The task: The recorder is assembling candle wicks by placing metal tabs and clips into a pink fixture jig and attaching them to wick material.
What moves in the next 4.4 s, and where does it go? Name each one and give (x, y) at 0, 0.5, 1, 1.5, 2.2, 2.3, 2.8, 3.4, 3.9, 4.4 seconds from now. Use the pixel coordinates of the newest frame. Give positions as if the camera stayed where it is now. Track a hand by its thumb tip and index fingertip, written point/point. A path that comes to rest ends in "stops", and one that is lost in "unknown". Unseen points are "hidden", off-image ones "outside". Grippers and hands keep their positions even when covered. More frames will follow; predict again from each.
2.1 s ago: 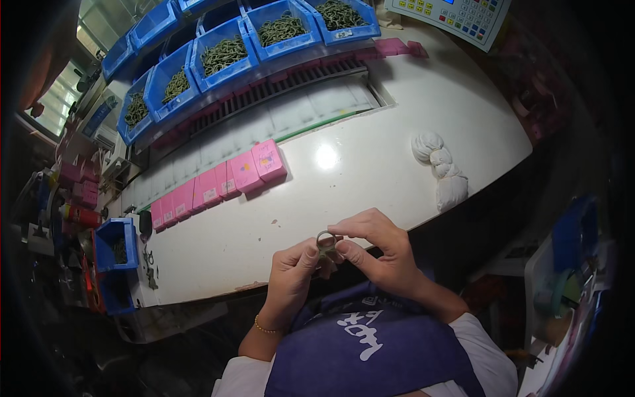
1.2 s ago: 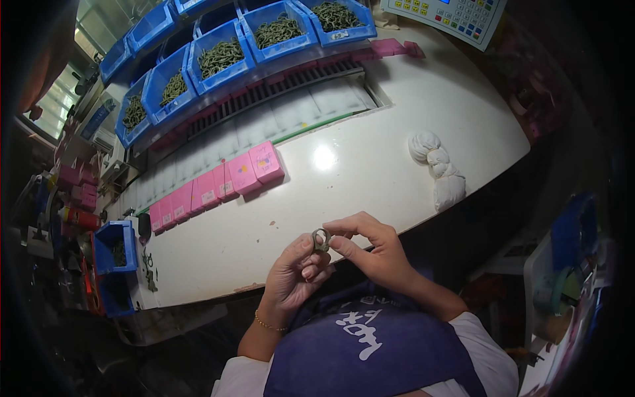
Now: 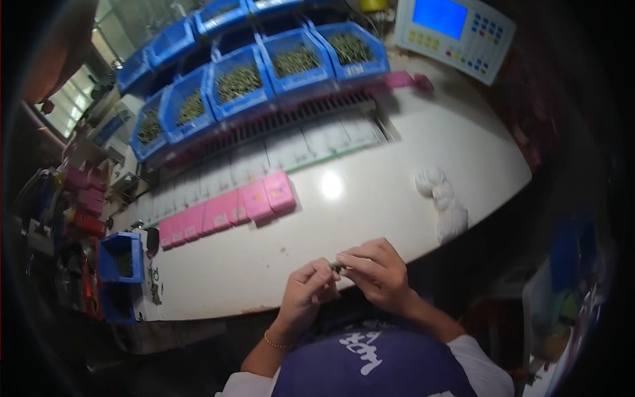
green wax ring: (335, 268) (169, 106) hidden hidden hidden hidden hidden hidden hidden hidden
pink rubber mold: (280, 192) (280, 192) (280, 192) (280, 192) (330, 240) (326, 243) (329, 261) (330, 261) stops
left hand: (325, 267)/(334, 278) (185, 99)/(180, 103) (204, 76)/(198, 77) (211, 96)/(212, 94) (334, 261)/(325, 224) (340, 270)/(320, 231) (344, 275)/(324, 243) (315, 317)/(312, 313) (341, 281)/(325, 241) (343, 280)/(326, 241)
right hand: (346, 270)/(341, 255) (352, 247)/(349, 239) (362, 250)/(360, 243) (356, 244)/(353, 237) (333, 257)/(332, 222) (332, 262)/(332, 229) (345, 275)/(339, 251) (344, 269)/(326, 243) (348, 275)/(329, 243) (340, 282)/(331, 243)

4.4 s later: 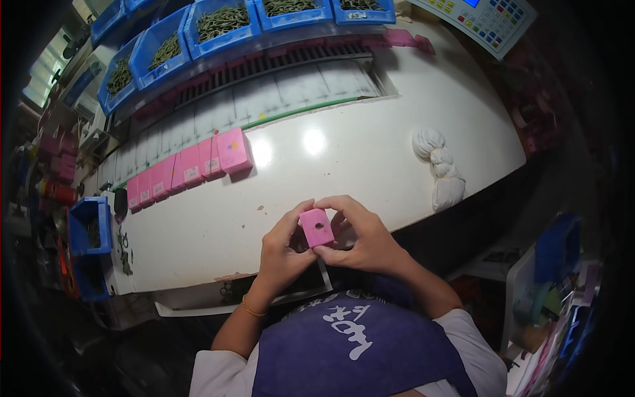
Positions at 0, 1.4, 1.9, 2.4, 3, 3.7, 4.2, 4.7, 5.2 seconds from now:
left hand: (328, 245)/(310, 200) (331, 244)/(311, 197) (332, 244)/(313, 198) (327, 240)/(312, 210) (331, 237)/(314, 211) (332, 235)/(313, 218) (331, 237)/(314, 213) stops
right hand: (326, 248)/(316, 202) (329, 229)/(319, 207) (318, 227)/(308, 212) (310, 247)/(305, 194) (333, 247)/(331, 223) (335, 244)/(330, 226) (336, 246)/(330, 227) (341, 245)/(332, 214) (337, 249)/(322, 212)

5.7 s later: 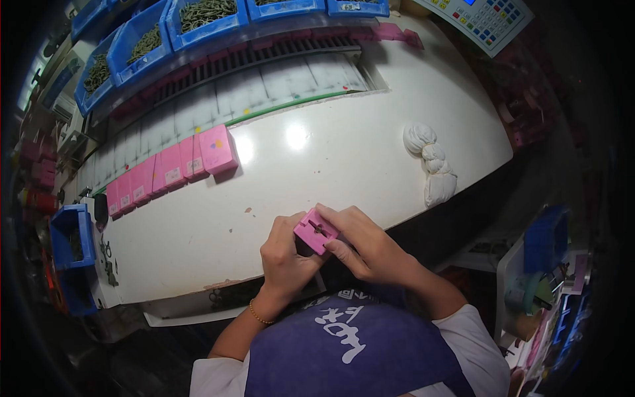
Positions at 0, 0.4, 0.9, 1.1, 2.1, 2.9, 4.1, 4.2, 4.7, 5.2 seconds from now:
green wax ring: (319, 228) (316, 227) (317, 225) (317, 227) (314, 230) (317, 207) (316, 200) (317, 200) (318, 196) (347, 136)
left hand: (328, 239)/(309, 216) (329, 240)/(308, 213) (323, 243)/(303, 213) (324, 239)/(304, 213) (313, 246)/(293, 222) (310, 263)/(303, 252) (334, 257)/(298, 175) stops
right hand: (330, 245)/(321, 206) (327, 239)/(325, 203) (322, 237)/(319, 200) (336, 219)/(325, 193) (332, 226)/(325, 200) (337, 183)/(323, 171) (318, 214)/(317, 205) (318, 213)/(318, 203) (319, 206)/(320, 200) (348, 150)/(350, 142)

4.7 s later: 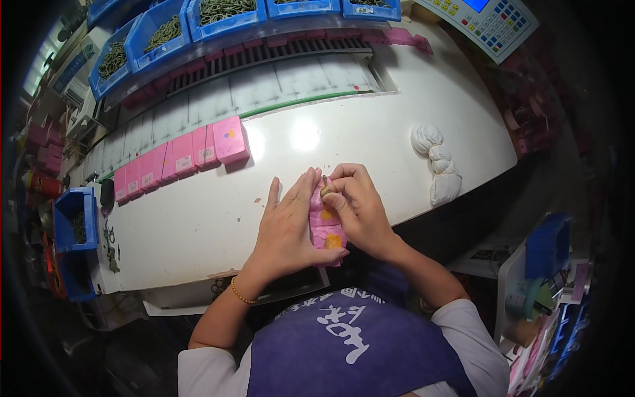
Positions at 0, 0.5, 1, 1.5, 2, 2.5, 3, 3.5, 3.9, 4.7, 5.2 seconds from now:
pink rubber mold: (326, 224) (328, 216) (344, 209) (340, 241) (329, 239) (328, 233) (331, 246) (352, 245) (350, 209) (323, 206) (367, 210)
green wax ring: (326, 191) (358, 132) (363, 145) stops
white knotted cloth powder pouch: (440, 164) (440, 164) (440, 164) (440, 164) (440, 164) (419, 168) (360, 211) (392, 216) (356, 256) (435, 151) (439, 146)
left hand: (340, 251)/(311, 169) (342, 252)/(308, 168) (334, 231)/(304, 175) (281, 199)/(291, 180) (266, 186)/(322, 205) (273, 174)/(323, 201) (292, 175)/(325, 187) (305, 187)/(333, 202) (290, 176)/(320, 182) (256, 192)/(284, 182) (298, 201)/(313, 186)
right hand: (327, 199)/(329, 194) (358, 146)/(361, 138) (334, 244)/(339, 205) (330, 275)/(329, 239) (354, 238)/(362, 203) (423, 175)/(417, 143) (363, 234)/(341, 225) (377, 240)/(363, 218) (373, 259)/(361, 225) (399, 191)/(395, 153) (341, 229)/(337, 213)

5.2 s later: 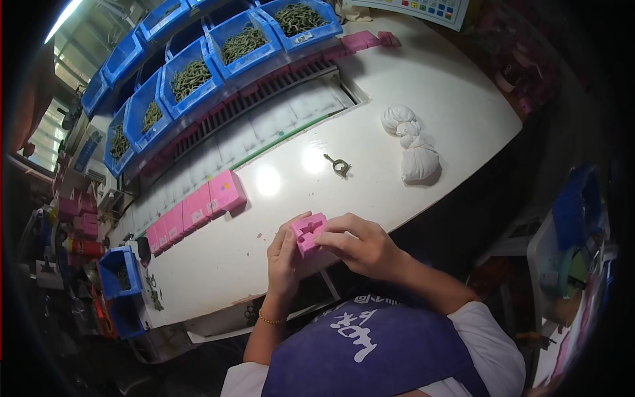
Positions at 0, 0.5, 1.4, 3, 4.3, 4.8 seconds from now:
pink rubber mold: (311, 235) (308, 249) (244, 248) (136, 206) stops
green wax ring: (339, 167) (339, 167) (343, 162) (309, 237) (297, 239) (299, 243)
left hand: (288, 230)/(304, 213) (320, 260)/(307, 232) (260, 250)/(236, 226) (308, 243)/(311, 234) (277, 239)/(293, 244) (278, 241)/(297, 247)
right hand: (329, 248)/(314, 236) (332, 250)/(310, 225) (348, 177)/(347, 165) (331, 225)/(329, 232) (318, 240)/(309, 226) (321, 243)/(314, 233)

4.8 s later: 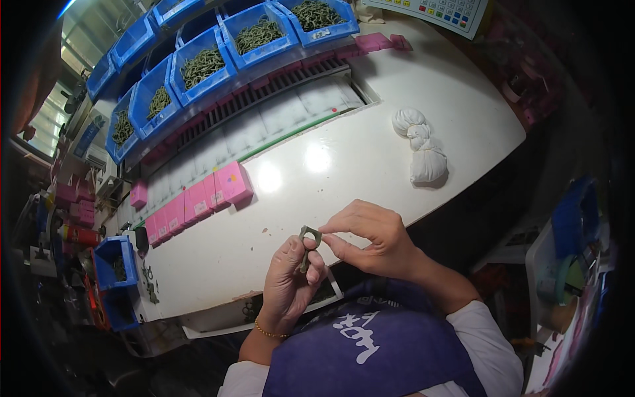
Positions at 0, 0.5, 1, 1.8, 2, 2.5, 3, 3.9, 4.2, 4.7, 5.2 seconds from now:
green wax ring: (310, 239) (312, 242) (307, 246) (316, 256) (317, 258) (322, 259) (323, 253) (321, 247) (322, 246) (323, 244) (323, 252)
left hand: (287, 237)/(306, 244) (288, 237)/(307, 247) (285, 242)/(306, 264) (306, 254)/(318, 263) (308, 254)/(318, 265) (312, 255)/(317, 269) (325, 264)/(331, 259) (323, 254)/(321, 247) (317, 254)/(317, 246) (323, 254)/(321, 250) (316, 259)/(323, 260)
right hand: (332, 240)/(326, 229) (334, 240)/(332, 236) (335, 245)/(324, 240) (337, 263)/(323, 248) (336, 263)/(327, 252) (336, 259)/(331, 254) (341, 234)/(335, 231) (336, 255)/(332, 240) (340, 255)/(333, 241) (343, 249)/(337, 242) (337, 262)/(334, 239)

